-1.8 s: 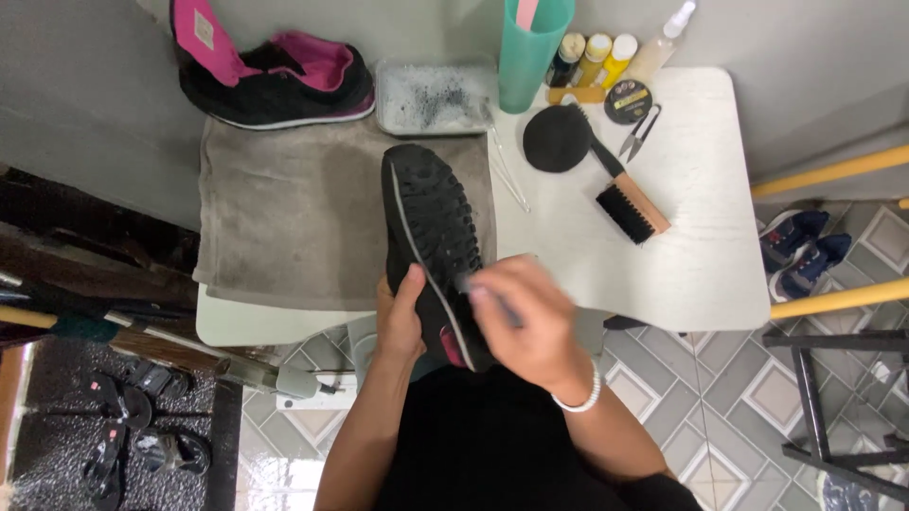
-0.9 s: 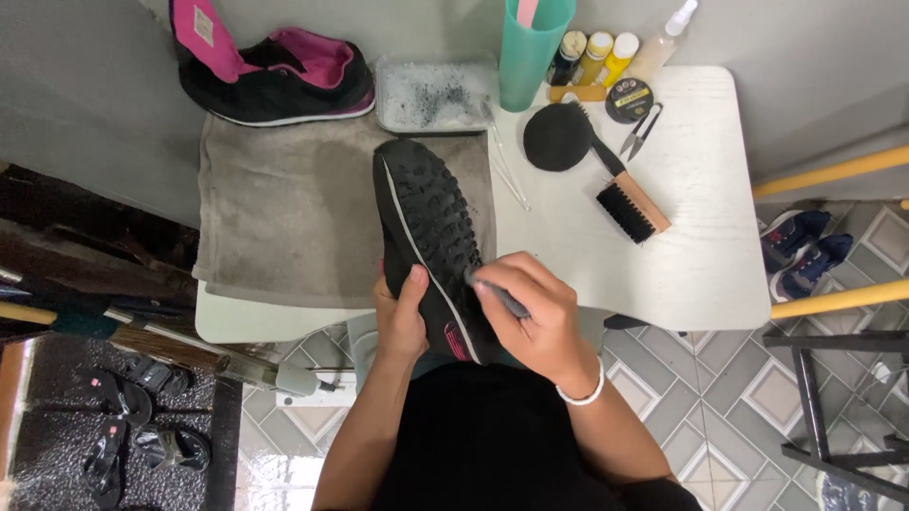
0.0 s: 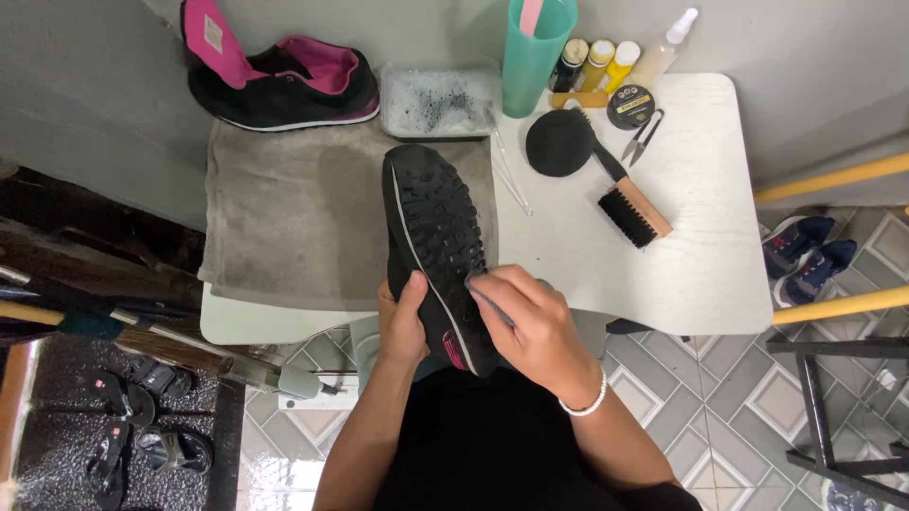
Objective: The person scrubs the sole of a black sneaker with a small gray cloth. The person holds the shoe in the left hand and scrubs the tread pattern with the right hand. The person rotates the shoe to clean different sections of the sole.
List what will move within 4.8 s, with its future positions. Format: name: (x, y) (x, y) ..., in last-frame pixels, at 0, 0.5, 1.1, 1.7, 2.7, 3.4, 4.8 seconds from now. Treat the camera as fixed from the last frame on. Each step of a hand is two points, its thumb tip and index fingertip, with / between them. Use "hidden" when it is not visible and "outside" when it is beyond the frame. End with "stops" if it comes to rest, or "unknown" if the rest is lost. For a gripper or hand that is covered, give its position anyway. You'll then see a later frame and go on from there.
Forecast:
black sneaker with pink trim: (436, 258) (436, 255) (429, 251) (430, 252) (423, 247) (418, 243) (413, 244)
small gray cloth: (496, 305) (528, 290) (498, 303) (497, 309) (492, 307) (498, 309) (500, 303)
left hand: (418, 257)/(436, 269) (397, 264)/(419, 243) (390, 262)/(413, 237) (399, 254)/(422, 249) (392, 248)/(415, 244) (398, 248)/(422, 257) (380, 261)/(400, 235)
right hand: (479, 287)/(463, 288) (508, 264)/(496, 267) (480, 284)/(470, 283) (472, 291)/(458, 289) (470, 290)/(456, 291) (470, 291)/(463, 293) (458, 295)/(444, 292)

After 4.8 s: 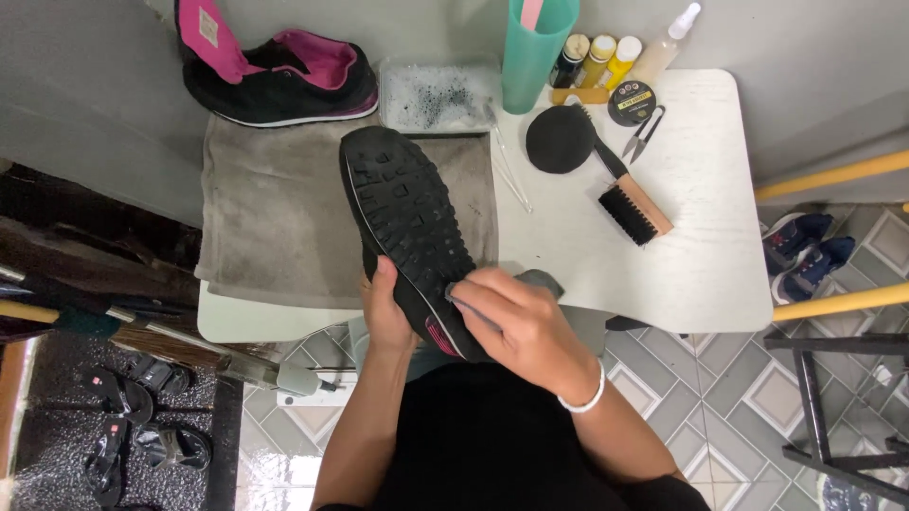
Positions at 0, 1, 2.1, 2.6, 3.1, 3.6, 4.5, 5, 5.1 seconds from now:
black sneaker with pink trim: (412, 241) (416, 252) (430, 253) (418, 246) (413, 239) (434, 251) stops
small gray cloth: (500, 301) (493, 310) (544, 291) (544, 293) (497, 306) (547, 281) (545, 281) (506, 289) (503, 287)
left hand: (379, 259)/(399, 232) (379, 255)/(402, 236) (389, 251)/(415, 241) (376, 244)/(398, 223) (395, 247)/(414, 246) (399, 249)/(425, 254) (402, 250)/(427, 236) (407, 248)/(427, 250) (408, 248)/(427, 251)
right hand: (457, 293)/(444, 290) (465, 295)/(452, 293) (464, 303)/(455, 300) (465, 292)/(453, 284) (470, 289)/(458, 285) (469, 273)/(457, 270) (464, 278)/(451, 273) (477, 277)/(473, 271) (473, 275)/(464, 268)

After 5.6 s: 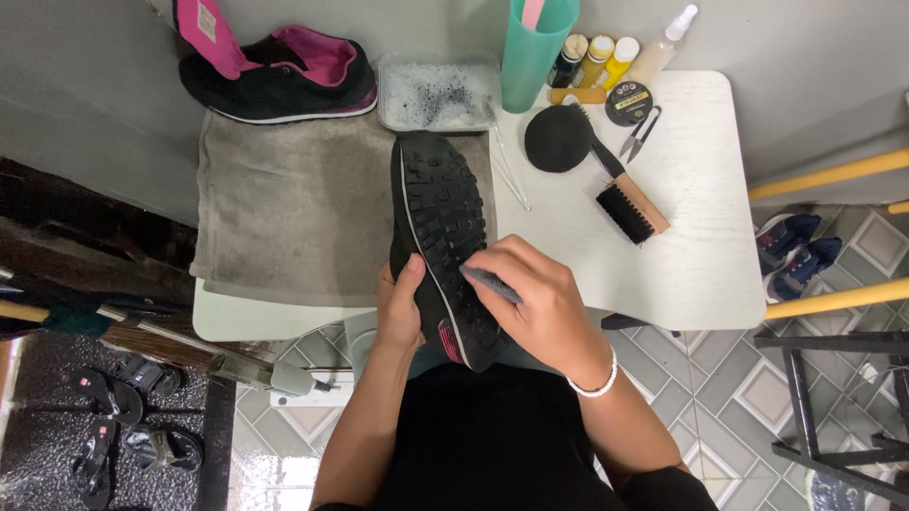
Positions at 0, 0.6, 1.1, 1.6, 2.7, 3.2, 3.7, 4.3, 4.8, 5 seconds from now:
black sneaker with pink trim: (443, 248) (435, 256) (436, 259) (455, 271) (452, 262) (457, 265) (458, 265) (450, 265) (433, 259) (444, 264)
small gray cloth: (496, 285) (534, 255) (524, 270) (534, 356) (520, 342) (515, 331) (512, 324) (506, 326) (489, 315) (498, 315)
left hand: (414, 243)/(435, 252) (386, 254)/(417, 230) (385, 258)/(418, 230) (414, 271)/(439, 250) (437, 254)/(458, 282) (421, 252)/(447, 261) (420, 257)/(442, 244) (412, 262)/(435, 242) (395, 263)/(413, 236) (412, 268)/(425, 236)
right hand: (473, 267)/(459, 264) (554, 237)/(581, 229) (537, 277)/(527, 267) (498, 282)/(485, 278) (491, 285)/(478, 284) (493, 273)/(477, 274) (480, 285)/(473, 287) (485, 274)/(468, 279) (476, 289)/(464, 288) (484, 270)/(472, 273)

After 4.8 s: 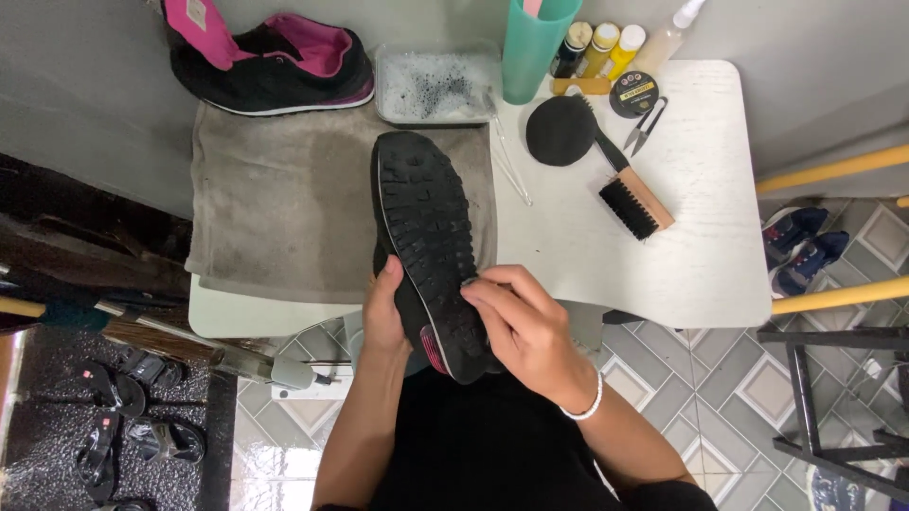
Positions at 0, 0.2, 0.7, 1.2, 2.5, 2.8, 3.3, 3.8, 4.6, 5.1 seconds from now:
black sneaker with pink trim: (430, 255) (441, 261) (447, 255) (445, 254) (431, 247) (433, 251) (422, 244) (417, 237) (416, 242) (419, 247)
small gray cloth: (486, 315) (495, 315) (501, 332) (484, 299) (479, 312) (462, 281) (470, 291) (501, 297) (498, 293) (454, 275)
left hand: (391, 260)/(410, 232) (408, 266)/(422, 233) (408, 259)/(427, 230) (408, 257)/(429, 236) (387, 246)/(411, 222) (399, 254)/(415, 226) (376, 253)/(400, 224) (388, 255)/(404, 229) stops
right hand: (472, 289)/(460, 287) (481, 269)/(469, 272) (478, 273)/(462, 276) (479, 271)/(464, 271) (476, 297)/(460, 305) (470, 284)/(456, 290) (475, 291)/(460, 294) (478, 275)/(469, 273) (473, 271)/(464, 271) (463, 293)/(438, 289)

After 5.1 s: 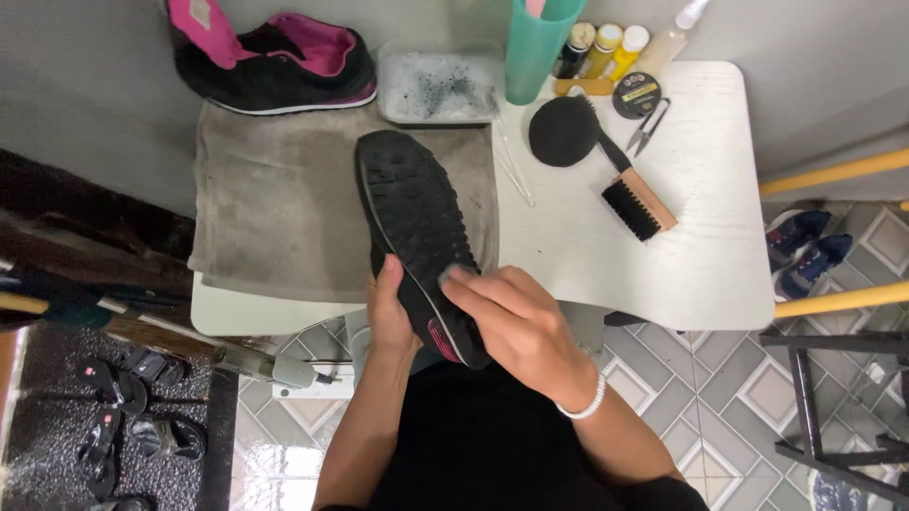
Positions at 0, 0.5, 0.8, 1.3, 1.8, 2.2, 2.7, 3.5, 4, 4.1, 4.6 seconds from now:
small gray cloth: (454, 275) (464, 275) (467, 267) (463, 287) (457, 302) (470, 281) (487, 285) (531, 301) (472, 300) (473, 293) (467, 279)
left hand: (386, 251)/(407, 233) (396, 263)/(413, 237) (406, 258)/(424, 235) (379, 257)/(412, 225) (386, 254)/(407, 226) (382, 250)/(410, 220) (383, 265)/(408, 228) (386, 270)/(414, 232) (404, 268)/(417, 235) (407, 266)/(416, 232) (409, 260)/(420, 231)
right hand: (464, 293)/(439, 289) (469, 288)/(445, 290) (473, 281)/(450, 280) (471, 302)/(448, 303) (466, 306)/(446, 308) (484, 279)/(465, 281) (492, 285)/(477, 287) (518, 276)/(504, 273) (479, 304)/(463, 297) (482, 294)/(464, 289) (479, 283)/(464, 281)

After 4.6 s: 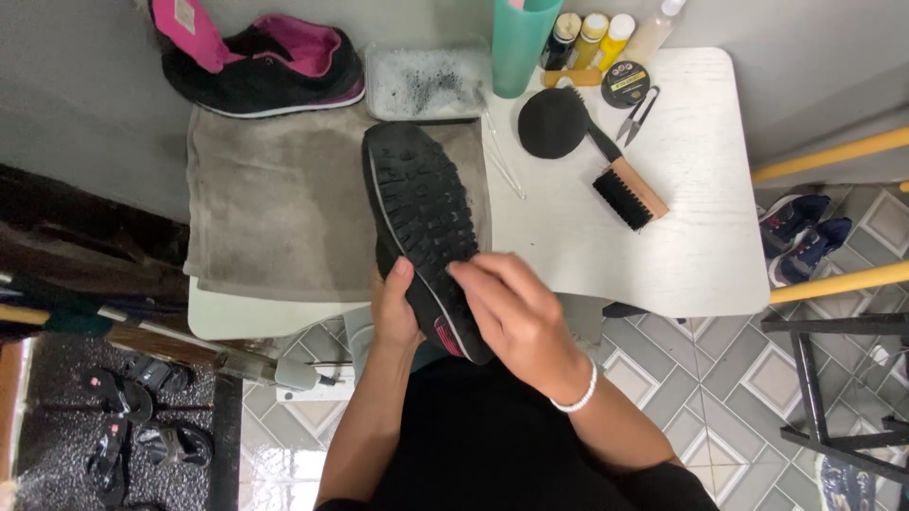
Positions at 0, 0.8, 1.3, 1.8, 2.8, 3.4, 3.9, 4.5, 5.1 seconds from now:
black sneaker with pink trim: (426, 240) (431, 241) (435, 246) (451, 264) (443, 259) (443, 269) (443, 270) (449, 271) (450, 286)
small gray cloth: (454, 270) (491, 284) (496, 265) (490, 246) (501, 258) (511, 302) (512, 309) (515, 310) (522, 296)
left hand: (401, 255)/(410, 226) (400, 251)/(413, 225) (403, 255)/(419, 228) (415, 281)/(432, 249) (397, 274)/(419, 236) (404, 278)/(432, 233) (399, 277)/(429, 233) (408, 287)/(430, 250) (408, 295)/(431, 267)
right hand: (466, 273)/(451, 272) (479, 266)/(464, 261) (483, 247)/(472, 242) (483, 231)/(470, 228) (487, 234)/(475, 232) (497, 243)/(480, 254) (511, 245)/(488, 253) (507, 248)/(489, 260) (504, 224)/(492, 236)

